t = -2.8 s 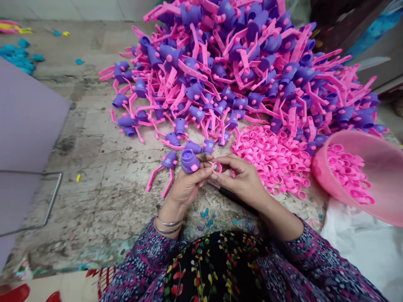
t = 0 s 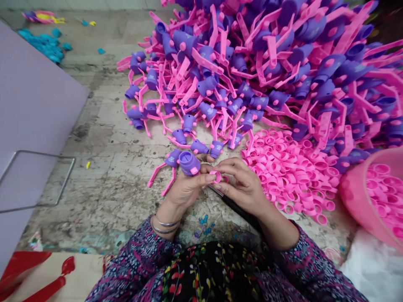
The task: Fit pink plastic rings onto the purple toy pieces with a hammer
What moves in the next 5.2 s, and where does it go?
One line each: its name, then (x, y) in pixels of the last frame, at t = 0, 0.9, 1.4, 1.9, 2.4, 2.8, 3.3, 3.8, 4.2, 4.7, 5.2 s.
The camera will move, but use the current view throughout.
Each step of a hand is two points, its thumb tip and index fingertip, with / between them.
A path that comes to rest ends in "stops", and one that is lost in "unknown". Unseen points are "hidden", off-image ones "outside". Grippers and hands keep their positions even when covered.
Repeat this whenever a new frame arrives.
purple toy piece with pink legs: (190, 164) (188, 165) (189, 165) (200, 171) (215, 175) (219, 175) (216, 173) (215, 174) (216, 176) (211, 172) (211, 172)
pink plastic ring: (215, 177) (215, 174) (216, 175) (227, 167) (238, 162) (238, 163) (232, 167) (231, 168) stops
left hand: (215, 176)/(212, 160) (217, 180)/(209, 161) (217, 178)/(212, 164) (189, 164)/(217, 158) (210, 170)/(227, 175) (217, 173)/(230, 189) (217, 170)/(230, 184) (216, 168)/(226, 192) (216, 170)/(223, 195) (213, 171)/(216, 197) (211, 172)/(214, 195)

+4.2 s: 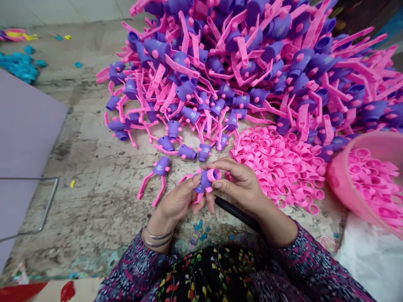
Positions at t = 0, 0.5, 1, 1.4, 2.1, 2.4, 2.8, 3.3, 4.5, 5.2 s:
purple toy piece with pink legs: (203, 180) (199, 176) (198, 176) (198, 176) (198, 173) (198, 174) (200, 177) (200, 179) (199, 176) (205, 181)
pink plastic ring: (214, 174) (213, 173) (214, 174) (214, 173) (214, 169) (215, 170) (217, 174) (216, 175) (215, 174) (225, 181)
left hand: (201, 175)/(211, 199) (199, 175)/(206, 201) (197, 177)/(205, 200) (199, 176)/(205, 198) (204, 174)/(206, 185) (199, 176)/(208, 189) (200, 178)/(209, 200) (201, 178)/(207, 202) (201, 177)/(205, 201) (212, 185)/(216, 189)
right hand: (213, 182)/(205, 168) (213, 181)/(203, 166) (214, 182)/(204, 168) (212, 181)/(204, 167) (213, 175)/(205, 163) (212, 178)/(206, 164) (212, 185)/(202, 166) (210, 185)/(200, 169) (209, 181)/(201, 167) (237, 154)/(206, 163)

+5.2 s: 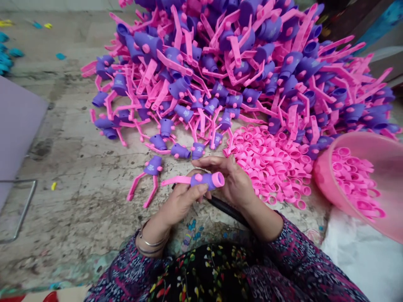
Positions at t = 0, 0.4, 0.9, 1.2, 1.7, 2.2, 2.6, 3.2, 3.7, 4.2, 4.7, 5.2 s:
purple toy piece with pink legs: (198, 180) (202, 191) (202, 193) (202, 193) (203, 190) (203, 192) (203, 191) (204, 191) (201, 190) stops
pink plastic ring: (218, 180) (221, 192) (220, 192) (219, 192) (222, 190) (222, 192) (223, 191) (221, 192) (219, 191) stops
left hand: (205, 183)/(209, 188) (212, 194)/(210, 186) (214, 193)/(208, 182) (213, 191)/(208, 180) (215, 192)/(210, 180) (214, 192)/(210, 177) (216, 191)/(213, 182) (213, 192)/(212, 178) (210, 192)/(206, 178) (210, 190)/(207, 178) (207, 191)/(205, 179) (206, 191)/(203, 179)
right hand: (230, 153)/(199, 162) (226, 160)/(195, 169) (225, 163)/(193, 172) (224, 163)/(193, 171) (234, 154)/(191, 173) (234, 157)/(191, 173) (231, 161)/(192, 173) (233, 163)/(192, 173) (234, 164)/(189, 177) (233, 162)/(187, 177) stops

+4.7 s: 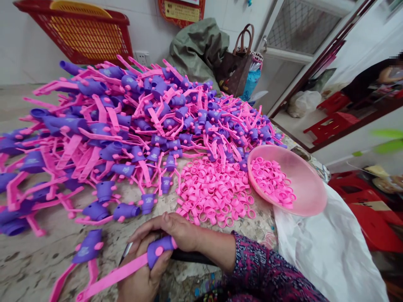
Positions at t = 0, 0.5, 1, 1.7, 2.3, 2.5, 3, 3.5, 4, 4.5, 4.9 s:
purple toy piece with pink legs: (153, 254) (153, 254) (153, 256) (154, 254) (155, 254) (156, 254) (155, 253) (155, 251) (157, 254) (155, 250) (124, 247)
pink plastic ring: (174, 242) (174, 243) (174, 244) (175, 242) (177, 242) (177, 242) (176, 241) (177, 241) (176, 242) (177, 240) (146, 233)
left hand: (162, 249)/(159, 234) (162, 249)/(158, 235) (161, 249)/(158, 235) (167, 247)/(162, 233) (168, 247)/(163, 232) (168, 246)/(164, 233) (166, 245)/(164, 234) (166, 244)/(164, 234) (169, 244)/(167, 236) (168, 245)/(165, 235) (124, 243)/(138, 235)
right hand: (166, 214)/(127, 248) (166, 215)/(126, 249) (166, 219)/(128, 250) (166, 218)/(130, 250) (168, 223)/(130, 256) (167, 219)/(128, 252) (167, 212)/(129, 245) (170, 206)/(129, 250) (164, 212)/(131, 239) (163, 199)/(134, 232) (154, 224)/(138, 221)

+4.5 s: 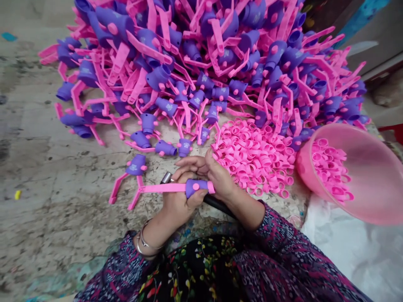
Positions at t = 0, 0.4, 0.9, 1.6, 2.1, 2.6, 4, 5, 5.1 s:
purple toy piece with pink legs: (190, 188) (166, 175) (168, 177) (175, 181) (176, 179) (181, 182) (189, 184) stops
pink plastic ring: (211, 187) (186, 171) (187, 173) (192, 178) (193, 178) (203, 187) (206, 187) stops
left hand: (204, 188)/(198, 180) (169, 172)/(176, 170) (170, 172)/(181, 176) (175, 174)/(180, 193) (176, 174)/(183, 189) (186, 179)/(191, 179) (200, 186)/(199, 178) stops
right hand: (209, 146)/(177, 167) (201, 166)/(183, 158) (182, 185)/(174, 166) (181, 192)/(171, 173) (181, 186)/(174, 173) (198, 203)/(179, 181) (212, 159)/(186, 175) (206, 155)/(181, 173) (207, 156)/(181, 173)

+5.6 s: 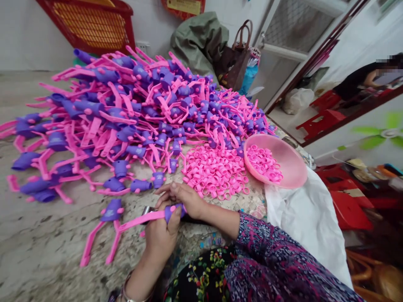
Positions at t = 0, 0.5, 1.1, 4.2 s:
purple toy piece with pink legs: (169, 213) (172, 208) (154, 230) (133, 196)
pink plastic ring: (184, 209) (188, 204) (162, 216) (148, 187)
hammer with black handle: (185, 218) (185, 218) (184, 218) (195, 179)
left hand: (175, 207)/(176, 203) (177, 202)/(181, 207) (141, 216)/(165, 230) (116, 190)/(132, 195)
right hand: (172, 184)/(154, 196) (183, 171)/(163, 191) (200, 224)/(198, 215) (204, 203)/(198, 185)

